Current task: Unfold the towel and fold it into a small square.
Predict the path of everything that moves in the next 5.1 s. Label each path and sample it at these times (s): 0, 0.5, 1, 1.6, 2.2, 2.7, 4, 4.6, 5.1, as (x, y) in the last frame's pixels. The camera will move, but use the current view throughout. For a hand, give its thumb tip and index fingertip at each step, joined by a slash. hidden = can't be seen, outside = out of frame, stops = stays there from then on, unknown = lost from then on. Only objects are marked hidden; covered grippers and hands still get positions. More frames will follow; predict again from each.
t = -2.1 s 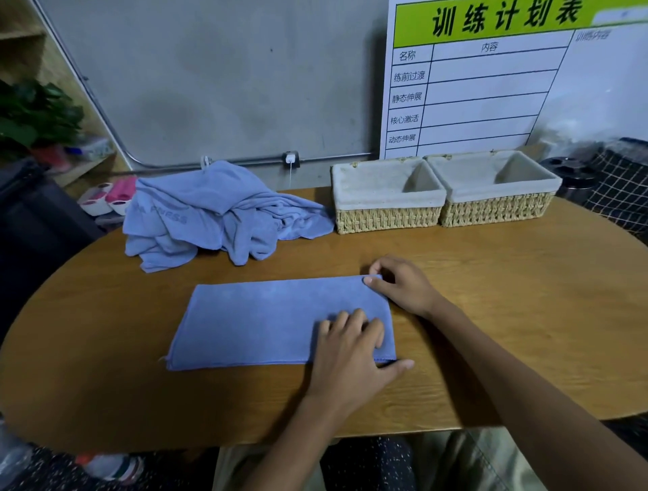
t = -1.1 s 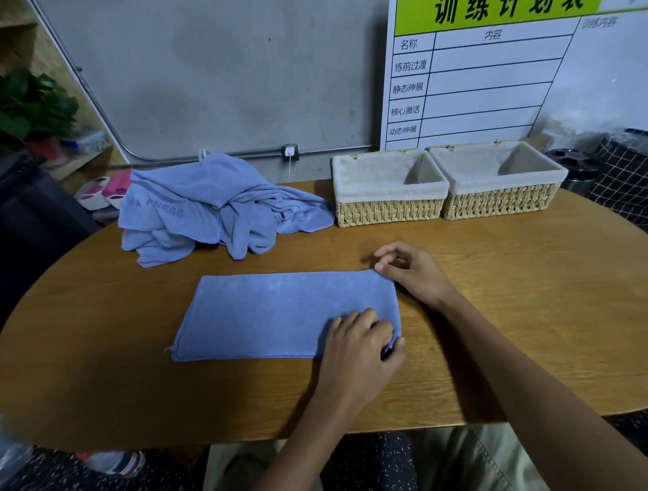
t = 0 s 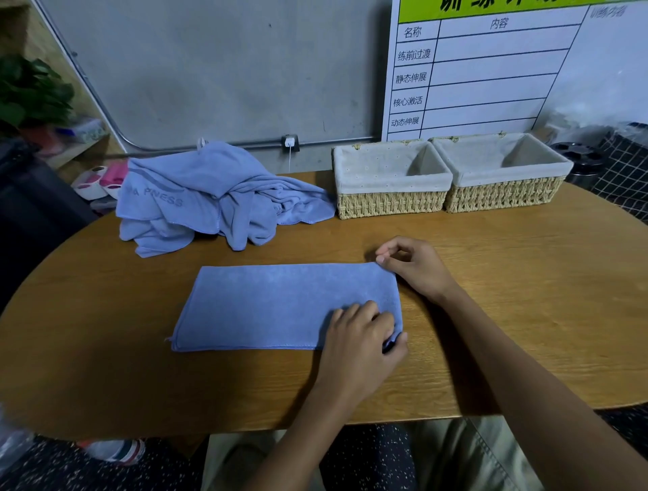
blue towel: (289, 306) (289, 306) (288, 306) (260, 298) (254, 304) (281, 307) (286, 264) (288, 270) (391, 240)
left hand: (402, 330)/(383, 338) (402, 329)/(384, 337) (401, 329)/(383, 338) (283, 299)/(266, 330) (244, 330)/(225, 348) (302, 369)/(295, 335) (246, 247)/(230, 227) (259, 261)/(260, 246) (374, 239)/(359, 219)
right hand: (379, 259)/(378, 257) (379, 259)/(378, 257) (379, 260)/(377, 253) (299, 226)/(284, 225) (282, 258)/(287, 267) (326, 297)/(328, 278) (314, 226)/(312, 244) (303, 249)/(303, 236) (417, 231)/(414, 221)

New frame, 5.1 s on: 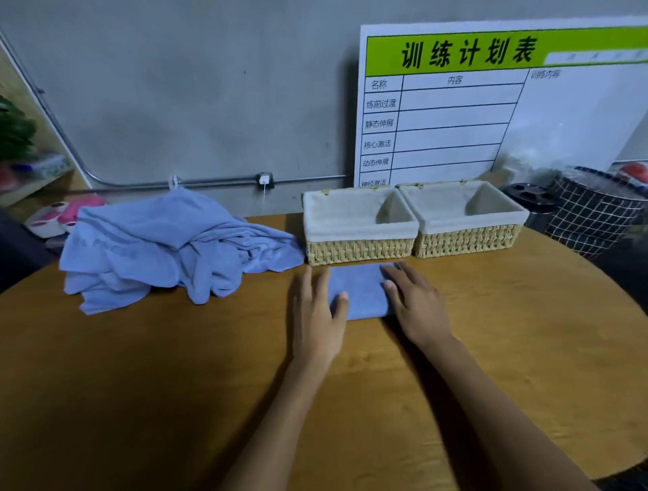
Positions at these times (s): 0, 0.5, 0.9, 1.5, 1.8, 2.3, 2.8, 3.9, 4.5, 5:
blue towel: (360, 291) (387, 272) (386, 273) (393, 273) stops
blue towel with printed logo: (167, 231) (167, 231) (167, 231) (174, 228) (175, 233) (156, 145) (269, 362) (279, 362) (335, 296) (300, 408)
left hand: (343, 292)/(328, 269) (390, 292)/(367, 260) (345, 302)/(339, 277) (136, 216)/(137, 220) (123, 230)/(132, 232) (54, 90)/(47, 69) (225, 330)/(220, 344) (203, 315)/(195, 324) (130, 160)/(114, 155) (223, 329)/(227, 327)
right hand: (387, 281)/(384, 270) (408, 274)/(406, 258) (399, 273)/(400, 261) (208, 212)/(215, 214) (212, 226)/(223, 231) (214, 84)/(226, 90) (305, 329)/(320, 341) (380, 348)/(390, 351) (420, 165)/(457, 168) (408, 318)/(418, 315)

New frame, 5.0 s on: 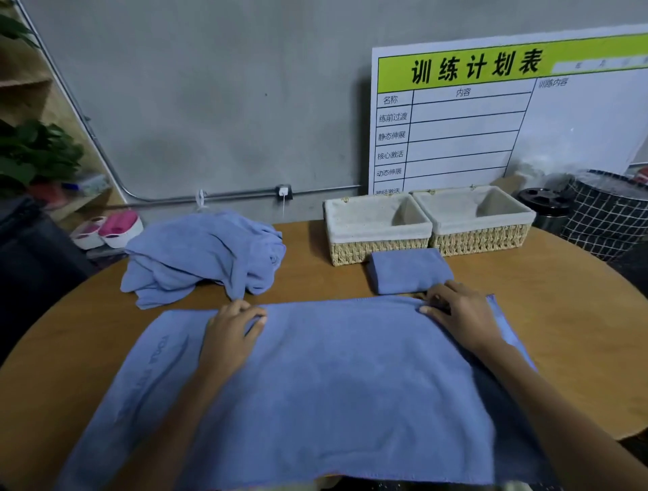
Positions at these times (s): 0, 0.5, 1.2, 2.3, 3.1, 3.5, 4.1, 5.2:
blue towel with printed logo: (329, 390) (343, 393) (349, 389) (348, 384) (350, 383) (352, 382) (350, 380) (339, 394)
left hand: (260, 319)/(262, 319) (283, 338)/(272, 322) (291, 336)/(279, 307) (256, 313)/(256, 312) (261, 307)/(260, 310) (285, 301)/(289, 305) (259, 298)/(246, 302) (224, 411)/(225, 411)
right hand: (424, 310)/(433, 307) (438, 307)/(446, 304) (451, 309)/(453, 289) (460, 287)/(461, 282) (446, 271)/(455, 274) (341, 303)/(338, 287) (389, 296)/(398, 294) (492, 363)/(488, 358)

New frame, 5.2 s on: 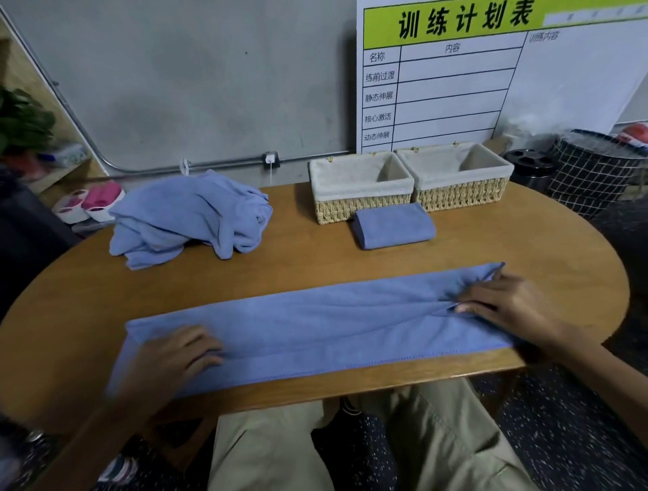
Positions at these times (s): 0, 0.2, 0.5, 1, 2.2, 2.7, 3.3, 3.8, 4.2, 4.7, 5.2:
blue towel with printed logo: (324, 332) (324, 331) (325, 332) (324, 336) (331, 334) (333, 310) (335, 307) stops
left hand: (218, 350)/(219, 353) (217, 347)/(210, 346) (215, 350)/(208, 352) (208, 371)/(204, 372) (265, 327)/(266, 310) (262, 326)/(261, 293) (281, 315)/(278, 282) (310, 336)/(310, 329) (314, 336)/(311, 330) (315, 332)/(308, 335) (315, 332)/(309, 335)
right hand: (462, 299)/(460, 297) (461, 294)/(457, 292) (464, 305)/(463, 299) (466, 324)/(471, 317) (430, 294)/(423, 284) (439, 280)/(430, 258) (403, 296)/(400, 265) (396, 292)/(392, 267) (401, 290)/(398, 265) stops

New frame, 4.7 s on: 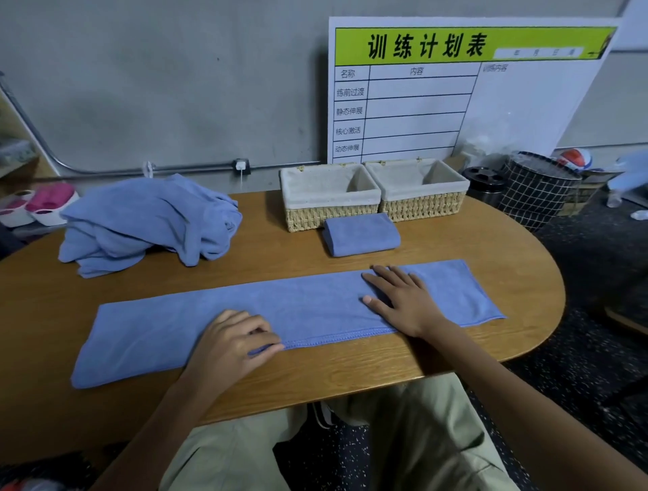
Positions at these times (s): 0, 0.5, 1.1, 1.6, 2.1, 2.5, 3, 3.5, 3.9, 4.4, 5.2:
left hand: (283, 339)/(277, 343) (284, 339)/(277, 343) (277, 332)/(266, 346) (284, 318)/(279, 292) (279, 314)/(270, 285) (206, 321)/(200, 291) (188, 318)/(169, 291) (182, 323)/(167, 289) (183, 321)/(166, 289) (399, 298)/(404, 293) (472, 292)/(490, 271)
right hand: (368, 295)/(366, 272) (368, 296)/(366, 272) (370, 292)/(365, 272) (372, 297)/(366, 272) (341, 303)/(339, 277) (377, 295)/(375, 269) (377, 296)/(375, 270) (380, 295)/(377, 268) (416, 284)/(413, 260) (451, 267)/(454, 260) (455, 253)/(450, 249)

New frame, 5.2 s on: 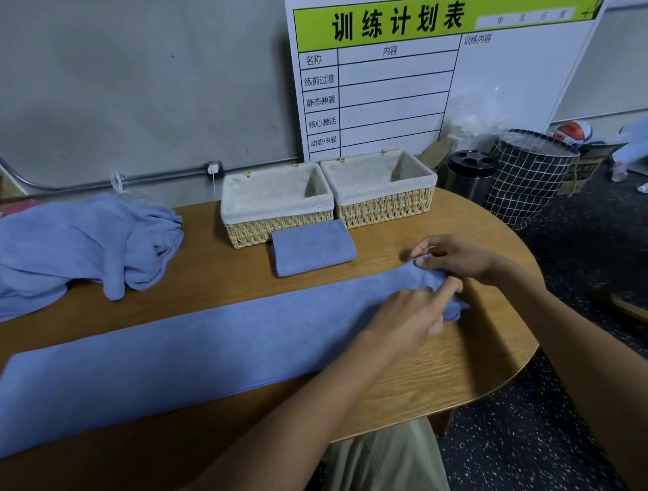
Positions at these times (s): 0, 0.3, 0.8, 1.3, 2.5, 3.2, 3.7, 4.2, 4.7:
blue towel with printed logo: (243, 346) (240, 346) (237, 346) (223, 348) (145, 353) (75, 380) (114, 381) (132, 377) (182, 346)
left hand: (433, 314)/(452, 287) (425, 301)/(450, 277) (416, 292)/(425, 299) (387, 294)/(395, 280) (62, 340)/(36, 330) outside outside (151, 341)/(149, 315) (182, 335)/(162, 305)
right hand: (418, 262)/(413, 258) (419, 263)/(411, 255) (419, 263)/(410, 251) (413, 264)/(393, 246) (99, 246)/(92, 237) outside (158, 306)/(162, 305) (173, 333)/(183, 317) (215, 315)/(215, 295)

